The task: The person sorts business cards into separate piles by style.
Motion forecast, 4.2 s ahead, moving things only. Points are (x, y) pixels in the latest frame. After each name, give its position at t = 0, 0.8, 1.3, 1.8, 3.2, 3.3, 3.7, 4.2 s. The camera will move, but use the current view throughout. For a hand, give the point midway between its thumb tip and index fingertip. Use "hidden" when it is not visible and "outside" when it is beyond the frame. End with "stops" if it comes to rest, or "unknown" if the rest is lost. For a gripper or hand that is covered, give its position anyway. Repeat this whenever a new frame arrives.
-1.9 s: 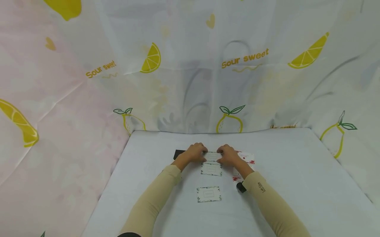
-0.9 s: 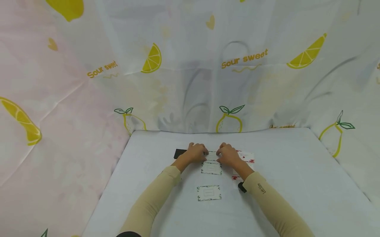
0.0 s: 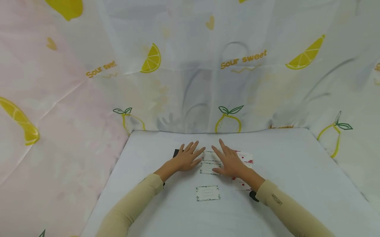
left hand: (200, 154) (200, 167) (202, 167) (202, 168) (201, 166) (202, 167) stops
right hand: (210, 158) (217, 165) (214, 165) (214, 169) (212, 165) (213, 165) (214, 164) (212, 167)

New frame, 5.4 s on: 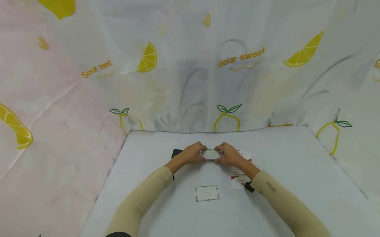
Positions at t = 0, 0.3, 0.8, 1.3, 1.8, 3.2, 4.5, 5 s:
left hand: (203, 155) (204, 154) (204, 156) (203, 157) (203, 157) (202, 153) (184, 162) (189, 167)
right hand: (212, 156) (212, 155) (212, 157) (212, 157) (212, 157) (214, 152) (251, 165) (245, 167)

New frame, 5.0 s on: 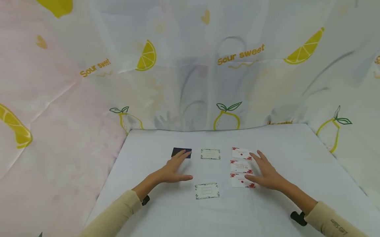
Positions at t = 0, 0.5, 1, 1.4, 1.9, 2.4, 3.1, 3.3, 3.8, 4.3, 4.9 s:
green leaf-bordered card stack: (207, 190) (207, 190) (206, 191) (206, 191) (209, 184) (211, 167) (211, 156) stops
left hand: (189, 165) (197, 178) (198, 190) (196, 191) (198, 181) (201, 166) (203, 157) stops
right hand: (245, 165) (221, 181) (208, 192) (209, 192) (210, 181) (211, 164) (211, 154) stops

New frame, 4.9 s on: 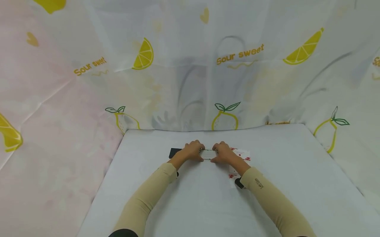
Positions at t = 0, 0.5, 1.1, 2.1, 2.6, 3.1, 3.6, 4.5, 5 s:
right hand: (209, 156) (209, 156) (209, 155) (221, 154) (241, 161) (252, 162) (256, 161) (244, 152) (240, 156)

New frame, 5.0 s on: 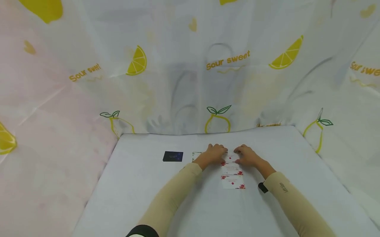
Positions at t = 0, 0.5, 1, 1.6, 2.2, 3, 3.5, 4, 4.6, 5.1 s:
left hand: (223, 157) (222, 159) (222, 159) (222, 159) (223, 157) (221, 160) (217, 163) (221, 170) stops
right hand: (232, 158) (231, 158) (231, 159) (231, 158) (232, 157) (244, 161) (246, 168) (240, 170) (232, 171) (232, 172)

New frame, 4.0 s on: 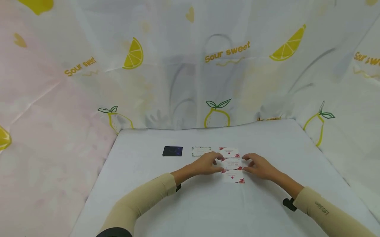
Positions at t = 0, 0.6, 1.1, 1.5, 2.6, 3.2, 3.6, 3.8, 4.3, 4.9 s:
red floral card stack: (232, 164) (230, 165) (230, 166) (230, 165) (229, 152) stops
left hand: (221, 165) (219, 166) (219, 165) (221, 165) (221, 153) stops
right hand: (240, 165) (231, 166) (231, 167) (231, 162) (230, 154) stops

